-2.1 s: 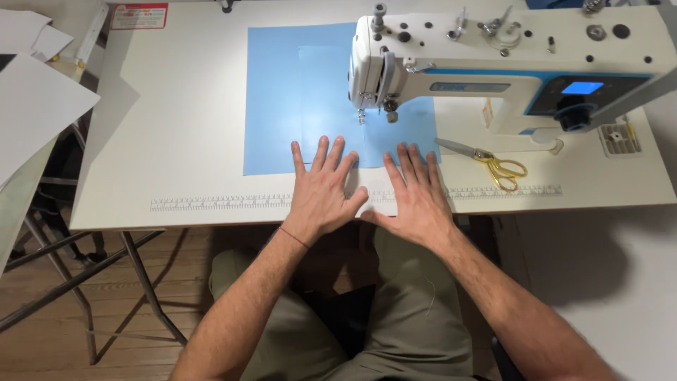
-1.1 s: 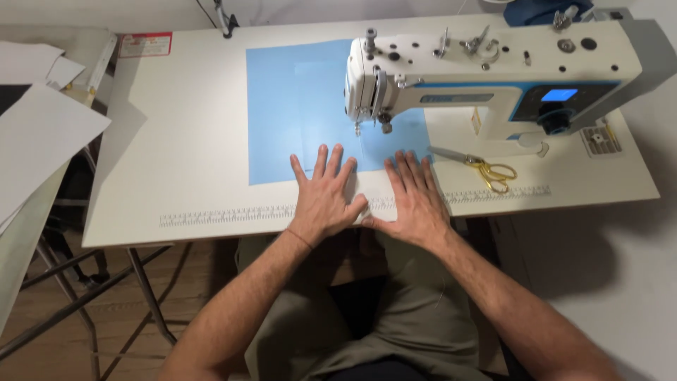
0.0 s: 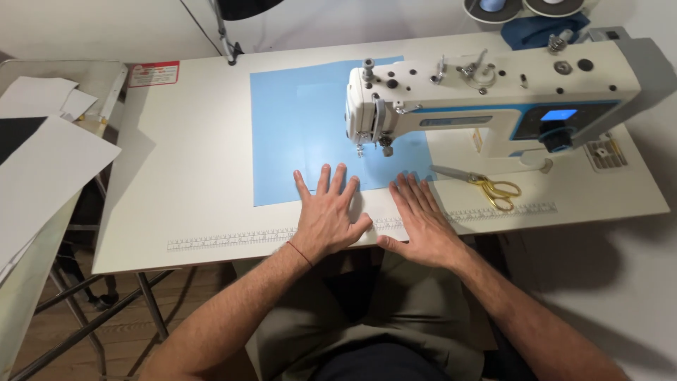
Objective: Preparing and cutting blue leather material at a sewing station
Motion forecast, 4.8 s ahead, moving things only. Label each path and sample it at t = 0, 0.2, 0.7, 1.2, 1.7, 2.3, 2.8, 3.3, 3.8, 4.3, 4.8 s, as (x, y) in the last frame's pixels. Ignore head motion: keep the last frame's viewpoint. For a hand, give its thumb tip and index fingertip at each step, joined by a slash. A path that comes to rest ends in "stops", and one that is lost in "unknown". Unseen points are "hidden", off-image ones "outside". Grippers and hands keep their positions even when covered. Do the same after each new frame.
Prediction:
light blue leather sheet with pocket: (336, 129) (336, 128) (332, 124) (331, 116) (331, 110) (330, 105) (331, 100) (332, 99) (330, 96) (310, 96) (262, 144)
left hand: (365, 215)/(356, 179) (365, 214)/(357, 178) (366, 213)/(352, 176) (363, 204)/(352, 167) (360, 198)/(351, 163) (358, 190)/(351, 156) (359, 183)/(351, 151) (359, 183)/(352, 150) (357, 176)/(352, 145) (356, 174)/(344, 139) (346, 185)/(324, 154)
right hand: (376, 244)/(392, 186) (415, 221)/(416, 171) (508, 200)/(532, 166) (504, 203)/(529, 165) (500, 203)/(526, 165) (500, 203)/(526, 164) (503, 202)/(524, 166) (513, 191)/(518, 170) (507, 195)/(532, 164) (507, 196)/(515, 197) (501, 209)/(503, 196)

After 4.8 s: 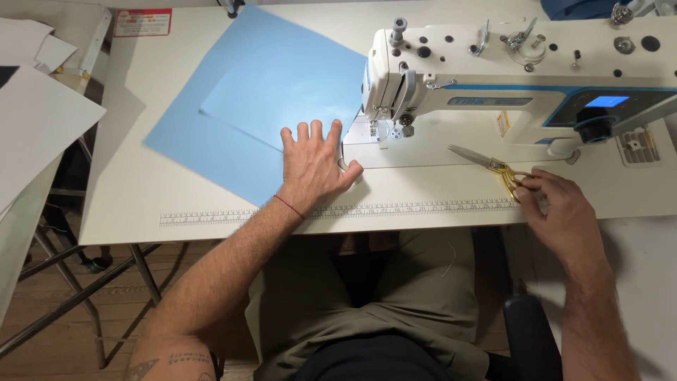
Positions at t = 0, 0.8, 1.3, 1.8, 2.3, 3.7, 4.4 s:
light blue leather sheet with pocket: (264, 109) (241, 174) (241, 173) (230, 143) (215, 133) (221, 165) (201, 186)
gold-handled scissors: (501, 169) (467, 182) (372, 192) (336, 164) (325, 148) (498, 175) (459, 187)
left hand: (356, 160)/(333, 124) (346, 173)/(309, 139) (294, 101)/(274, 87) (281, 58)/(251, 72) (274, 60)/(235, 75) (282, 224)/(271, 189) (150, 242)/(120, 242)
right hand: (520, 195)/(523, 181) (474, 211)/(484, 213) (386, 196)/(389, 231) (351, 178)/(356, 216) (338, 163)/(348, 200) (509, 205)/(519, 196) (321, 250)/(299, 201)

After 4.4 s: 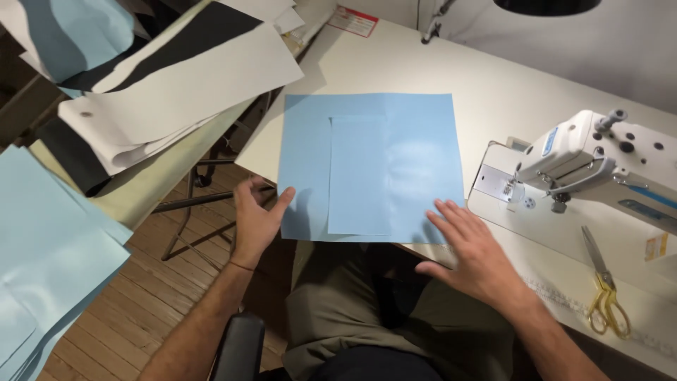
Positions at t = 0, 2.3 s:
light blue leather sheet with pocket: (370, 167) outside
left hand: (292, 188)/(268, 177) outside
right hand: (422, 268)/(427, 217) (379, 208)/(398, 176)

